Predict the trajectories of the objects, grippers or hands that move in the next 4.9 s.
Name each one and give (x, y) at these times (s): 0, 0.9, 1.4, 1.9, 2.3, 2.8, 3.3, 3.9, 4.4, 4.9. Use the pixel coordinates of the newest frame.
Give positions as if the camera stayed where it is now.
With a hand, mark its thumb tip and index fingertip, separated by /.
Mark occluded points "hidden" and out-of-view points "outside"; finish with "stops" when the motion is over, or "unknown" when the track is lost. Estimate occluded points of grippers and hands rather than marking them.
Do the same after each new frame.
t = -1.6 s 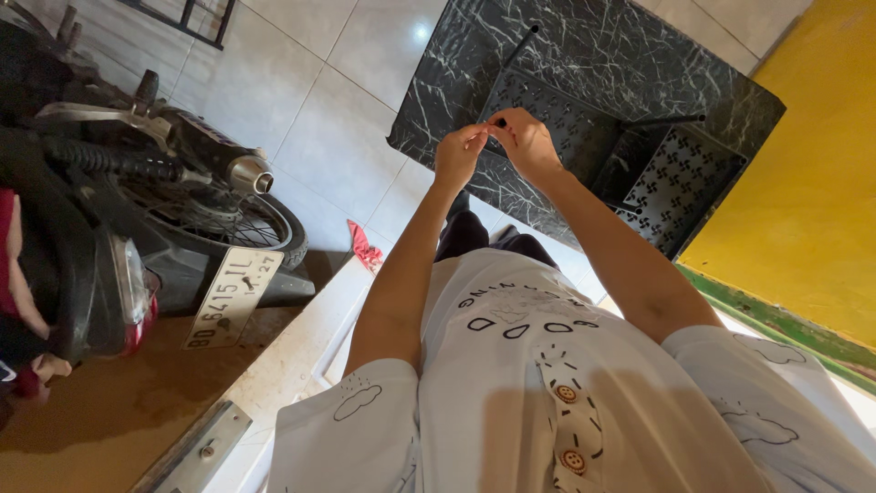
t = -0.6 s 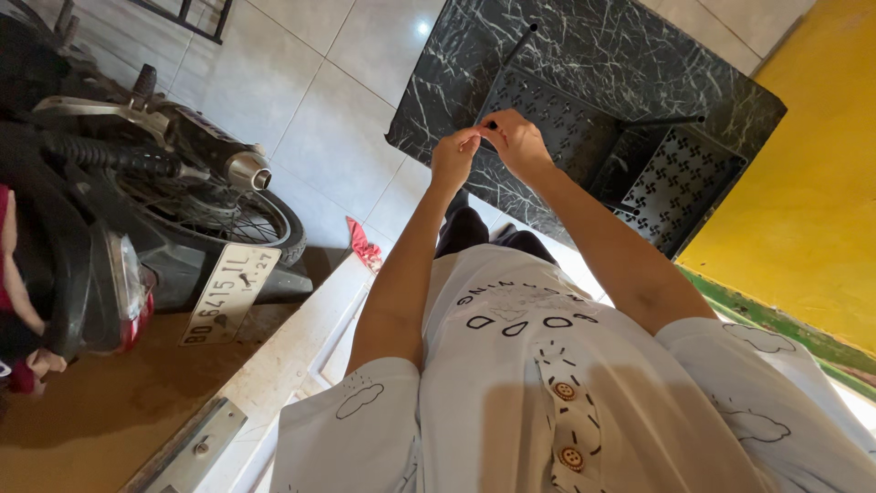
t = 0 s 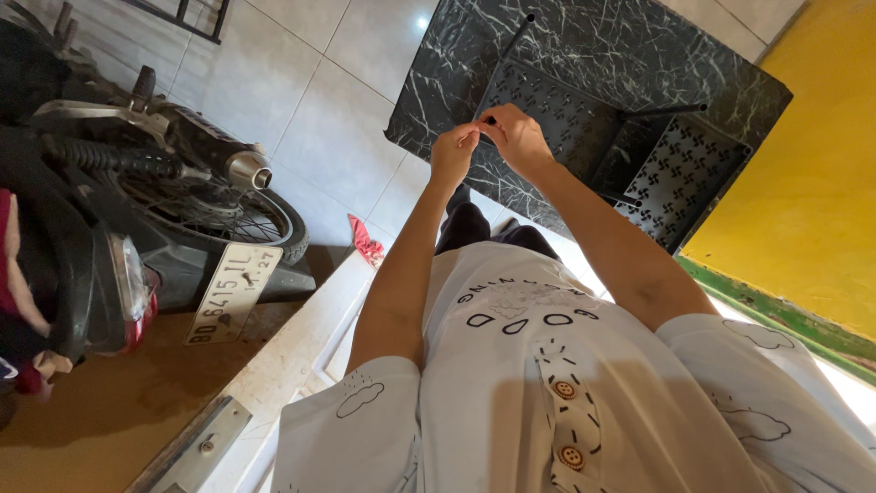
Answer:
black support rod: (489, 123) hidden hidden hidden (475, 145) (470, 148) (472, 154) (454, 136) stops
left hand: (478, 131)/(479, 124) (478, 133)/(476, 123) (472, 136)/(473, 120) (472, 140)/(469, 123) (448, 155)/(449, 150) (472, 130)/(493, 130) (478, 134)/(489, 140) (597, 163)/(594, 163) (681, 174)/(673, 173) (636, 187)/(622, 166)
right hand: (483, 127)/(483, 120) (477, 144)/(477, 138) (472, 142)/(474, 139) (471, 146)/(471, 141) (463, 143)/(468, 139) (466, 138)/(468, 139) (469, 143)/(474, 141) (627, 165)/(628, 159) (699, 197)/(702, 193) (699, 222)/(715, 218)

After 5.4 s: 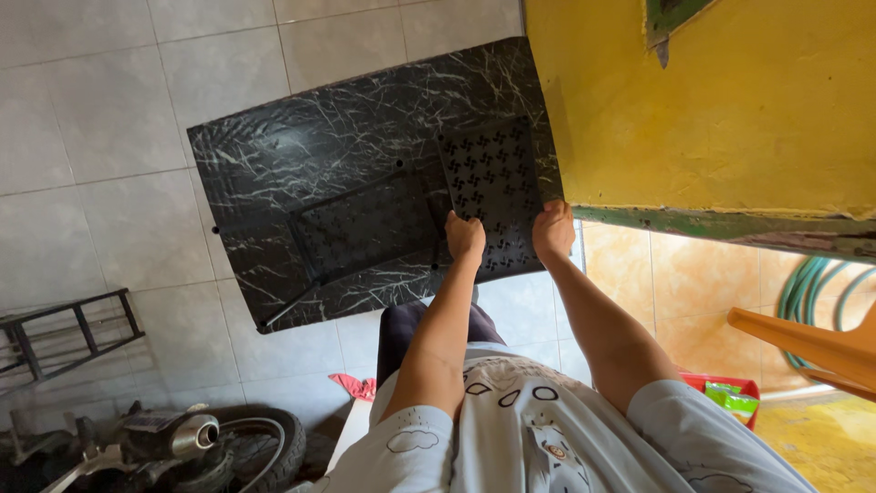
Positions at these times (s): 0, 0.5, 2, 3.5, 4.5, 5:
black perforated plastic shelf tray: (493, 196) (510, 197) (349, 264) (333, 255) stops
left hand: (471, 220)/(457, 212) (482, 230)/(462, 226) (239, 280)/(259, 283) (212, 239)/(240, 243) (214, 237)/(236, 233) (219, 230)/(243, 228)
right hand: (546, 214)/(549, 206) (575, 209)/(581, 201) (436, 197)/(432, 193) (405, 174)/(404, 164) (394, 177)/(397, 165) (395, 177)/(397, 165)

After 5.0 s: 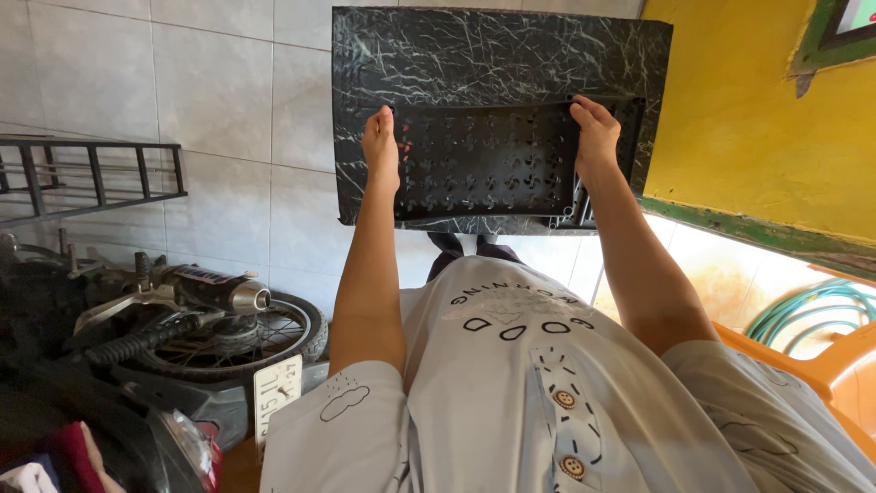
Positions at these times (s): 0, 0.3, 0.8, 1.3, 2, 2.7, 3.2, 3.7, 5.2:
black perforated plastic shelf tray: (483, 162) (482, 163) (483, 162) (484, 161) (472, 165) (470, 164) (467, 163) (473, 161) (472, 148)
left hand: (384, 107)/(395, 114) (383, 110)/(393, 117) (384, 110)/(394, 117) (454, 91)/(443, 76) (569, 103)/(550, 106) (565, 99)/(548, 108) (559, 97)/(545, 104) (565, 94)/(550, 90) (547, 198)/(552, 204)
right hand: (575, 106)/(574, 95) (574, 107)/(571, 97) (575, 108)/(571, 99) (575, 107)/(566, 102) (577, 106)/(564, 107) (573, 104)/(563, 103) (566, 104)/(557, 105) (572, 165)/(563, 186) (562, 202)/(558, 198)

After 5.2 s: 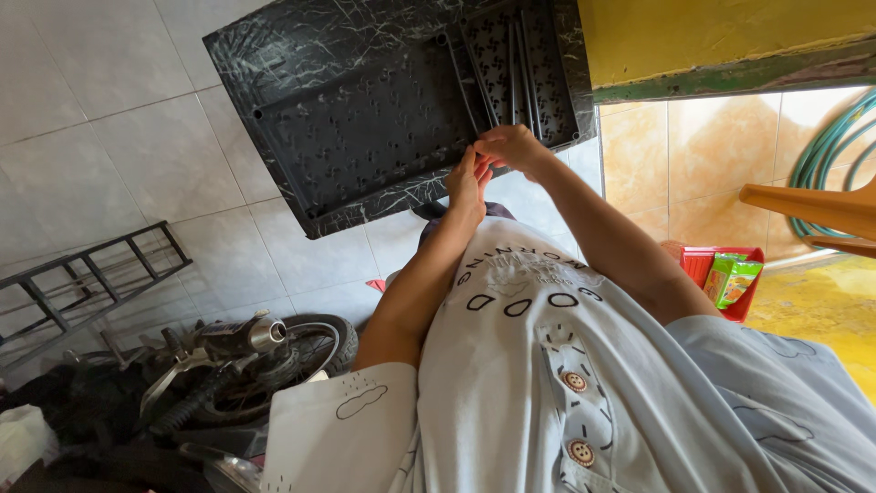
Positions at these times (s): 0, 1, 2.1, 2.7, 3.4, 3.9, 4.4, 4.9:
black perforated plastic shelf tray: (370, 129) (370, 129) (371, 124) (374, 132) (359, 140) (351, 141) (366, 140) (371, 138)
left hand: (470, 148)/(481, 151) (473, 141)/(478, 145) (474, 144)/(487, 152) (478, 144)/(491, 156) (326, 143)/(333, 140) (248, 124)/(251, 123) (264, 125)/(288, 130) (263, 126)/(289, 135)
right hand: (478, 146)/(479, 143) (490, 141)/(480, 141) (483, 137)/(479, 146) (485, 141)/(484, 148) (327, 139)/(327, 132) (249, 119)/(250, 113) (269, 123)/(285, 128) (285, 128)/(296, 135)

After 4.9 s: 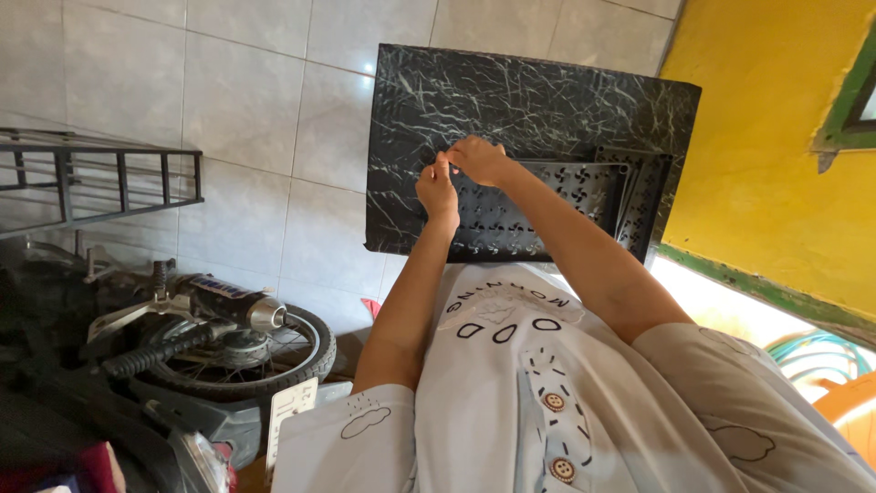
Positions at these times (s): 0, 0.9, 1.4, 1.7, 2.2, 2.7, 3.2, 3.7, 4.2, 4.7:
black perforated plastic shelf tray: (527, 210) (529, 211) (532, 213) (533, 211) (525, 199) (522, 191) (522, 190) (523, 192) (520, 202) (542, 207)
left hand: (442, 154)/(453, 169) (438, 155)/(450, 176) (439, 165)/(449, 177) (438, 212)/(443, 228) (444, 232)/(448, 230) (435, 228)/(437, 225) (434, 229)/(434, 229) (432, 229)/(424, 226) (422, 234)/(426, 233) (457, 240)/(443, 232)
right hand: (453, 162)/(453, 169) (454, 172)/(450, 167) (450, 162)/(450, 150) (458, 185)/(456, 169) (453, 251)/(446, 236) (451, 243)/(451, 241) (447, 243)/(452, 239) (448, 247)/(452, 244) (489, 255)/(489, 251) (522, 256)/(519, 252)

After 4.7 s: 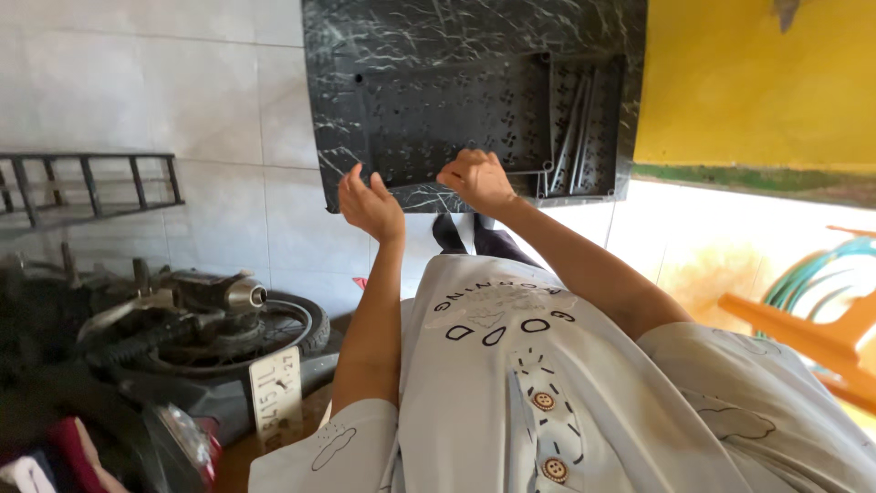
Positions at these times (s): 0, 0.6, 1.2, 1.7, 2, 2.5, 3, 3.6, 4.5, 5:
bunch of black rods: (575, 131) (575, 131) (575, 131) (556, 115) (545, 114) (541, 118) (567, 105) (502, 112) (431, 120) (435, 107)
left hand: (373, 172)/(358, 166) (523, 127)/(520, 126) (537, 123)/(534, 120) (534, 117)/(531, 112) (536, 115)/(533, 112) (535, 114)/(533, 110) (527, 121)/(525, 118) (517, 109)/(495, 111) (431, 125)/(435, 129) (429, 124)/(433, 129)
right hand: (447, 180)/(445, 178) (571, 128)/(570, 120) (559, 148)/(578, 129) (537, 148)/(575, 135) (531, 154)/(560, 138) (536, 154)/(554, 147) (566, 141)/(575, 139) (542, 136)/(545, 115) (482, 118)/(464, 99) (484, 129)/(467, 96)

